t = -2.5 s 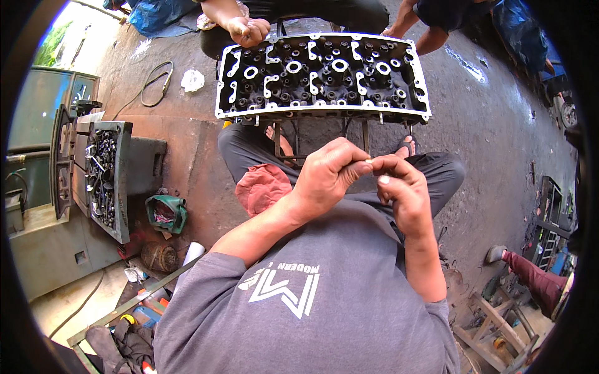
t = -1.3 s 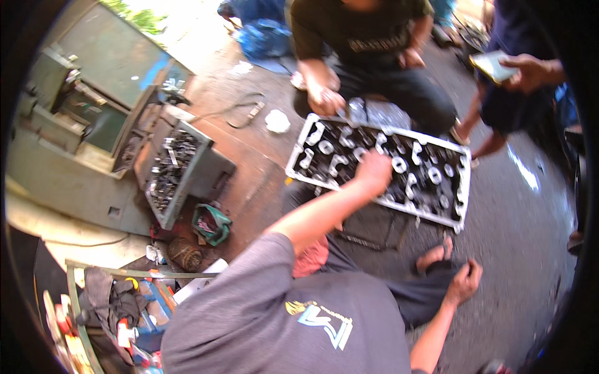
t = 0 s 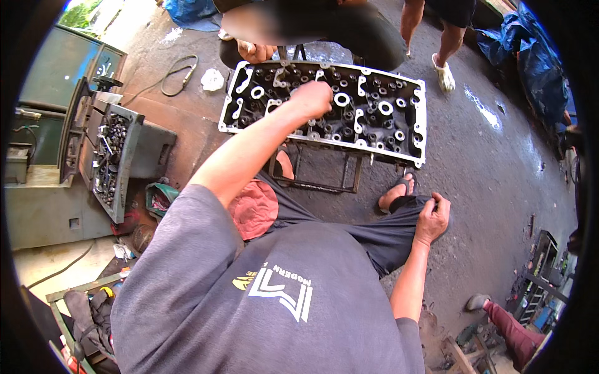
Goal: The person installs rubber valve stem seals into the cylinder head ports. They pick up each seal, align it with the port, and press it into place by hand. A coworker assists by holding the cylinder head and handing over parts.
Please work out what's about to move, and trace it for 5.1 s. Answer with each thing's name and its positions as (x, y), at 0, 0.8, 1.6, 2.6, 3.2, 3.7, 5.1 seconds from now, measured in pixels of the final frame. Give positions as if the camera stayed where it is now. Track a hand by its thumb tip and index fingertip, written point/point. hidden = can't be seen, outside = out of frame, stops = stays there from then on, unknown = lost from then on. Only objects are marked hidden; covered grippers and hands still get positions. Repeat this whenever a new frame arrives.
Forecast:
left hand: (329, 106)/(325, 100) (328, 109)/(328, 111) (333, 112)/(333, 110) (330, 108)/(325, 103) (321, 112)/(315, 104) (321, 113)/(314, 104) (243, 86)/(258, 71)
right hand: (434, 200)/(435, 195) (344, 113)/(353, 116) (342, 111)/(381, 92) (437, 133)/(462, 131) (433, 158)/(442, 157) (426, 164)/(434, 162) (403, 134)/(406, 124)

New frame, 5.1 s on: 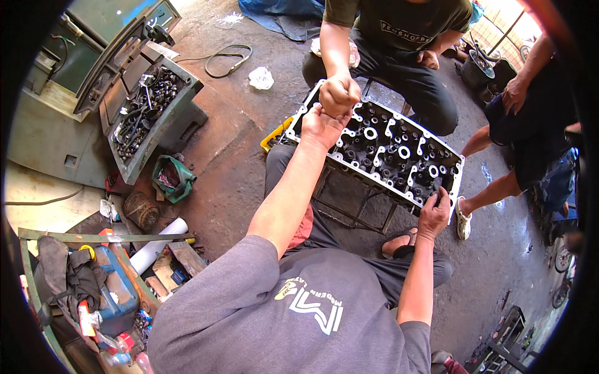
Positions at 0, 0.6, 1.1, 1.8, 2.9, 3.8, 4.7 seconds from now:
handful of valve stem seals: hidden hidden (316, 131) (308, 162) (364, 235) (411, 265) (406, 294)
left hand: (318, 102)/(337, 95) (322, 107)/(337, 97) (312, 112)/(317, 124) (309, 141)/(311, 158) (371, 214)/(368, 223) (409, 237)/(405, 244) (422, 269)/(417, 274)
right hand: (437, 195)/(441, 188) (437, 196)/(440, 189) (384, 156)/(382, 138) (360, 147)/(355, 127) (376, 233)/(398, 205) (445, 297)/(469, 291) unknown

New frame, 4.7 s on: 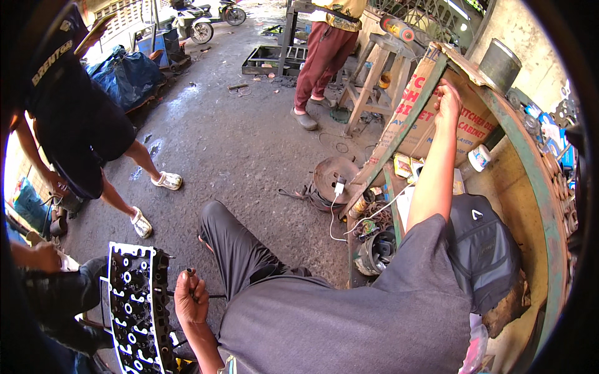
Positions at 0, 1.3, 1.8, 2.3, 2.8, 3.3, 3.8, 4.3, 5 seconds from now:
small valve stem seal: (191, 272) (192, 272) (167, 274) (156, 308) (156, 306) (171, 310) (173, 306) hidden hidden
left hand: (181, 274)/(190, 271) (185, 275)/(194, 272) (166, 283)/(169, 277) (158, 312)/(155, 306) (161, 310)/(154, 306) (165, 310)/(179, 311) (176, 308)/(173, 309) (140, 310)/(136, 312) (139, 306)/(141, 306)
right hand: (441, 87)/(442, 78) (444, 82)/(444, 73) (267, 180)/(248, 172) (164, 284)/(157, 297) (163, 290)/(157, 301) (185, 305)/(173, 308) (179, 297)/(176, 304) (200, 216)/(196, 216) (202, 216)/(199, 216)

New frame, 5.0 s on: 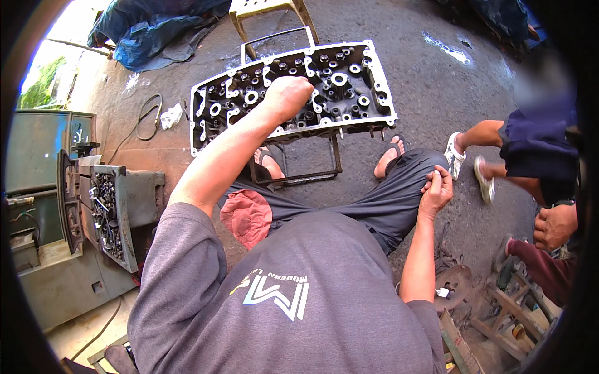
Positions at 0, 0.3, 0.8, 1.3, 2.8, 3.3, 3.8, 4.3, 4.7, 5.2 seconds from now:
left hand: (301, 95)/(301, 96) (301, 95)/(300, 97) (300, 97)/(299, 97) (244, 96)/(245, 90) (189, 140)/(193, 139) (188, 140)/(193, 138) (189, 138)/(195, 136) (192, 133)/(197, 132) stops
right hand: (437, 171)/(436, 166) (437, 171)/(436, 167) (437, 174)/(436, 168) (398, 140)/(401, 142) (327, 94)/(354, 87) (324, 97)/(351, 88) (322, 95)/(348, 85) (319, 97)/(330, 92) (325, 95)/(334, 91) (329, 94)/(332, 89)

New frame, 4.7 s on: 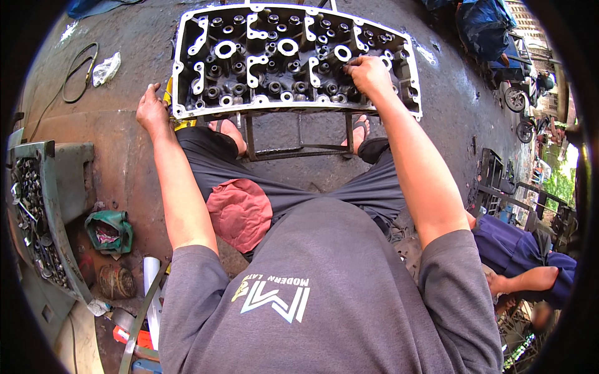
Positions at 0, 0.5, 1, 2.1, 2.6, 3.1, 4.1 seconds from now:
left hand: (150, 85)/(158, 84) (151, 87)/(159, 86) (155, 83)/(163, 82) (161, 80)/(170, 80) (162, 82)/(171, 82) (165, 82)/(173, 78) (160, 94)/(169, 90)
right hand: (344, 68)/(350, 66) (351, 69)/(350, 64) (355, 69)/(352, 67) (355, 68)/(352, 62) (354, 59)/(356, 56) (346, 69)/(349, 62) (354, 72)/(360, 65)

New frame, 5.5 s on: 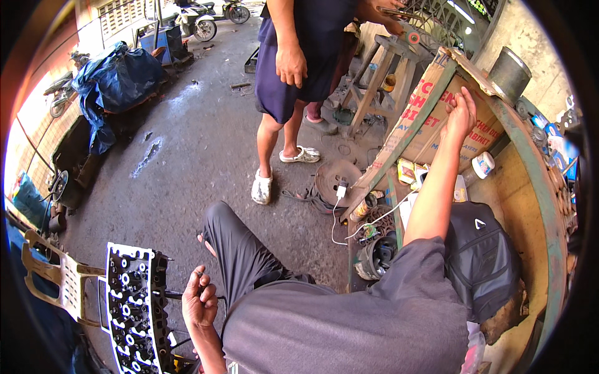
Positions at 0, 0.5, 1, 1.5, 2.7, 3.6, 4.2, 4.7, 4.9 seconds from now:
small valve stem seal: hidden (202, 275) (203, 275) hidden (159, 332) (172, 325) (173, 328) hidden hidden
left hand: (190, 273)/(199, 268) (191, 276)/(202, 271) (191, 275)/(201, 271) (192, 283)/(197, 278) (160, 337)/(155, 330) (171, 328)/(177, 325) (173, 328)/(181, 327) (125, 337)/(126, 340) (135, 332)/(131, 335)
right hand: (458, 94)/(462, 88) (453, 85)/(454, 74) (454, 83)/(454, 74) (340, 125)/(327, 114) (163, 317)/(157, 324) (184, 324)/(174, 322) (177, 324)/(175, 327) (188, 205)/(186, 206) (196, 200)/(194, 199)

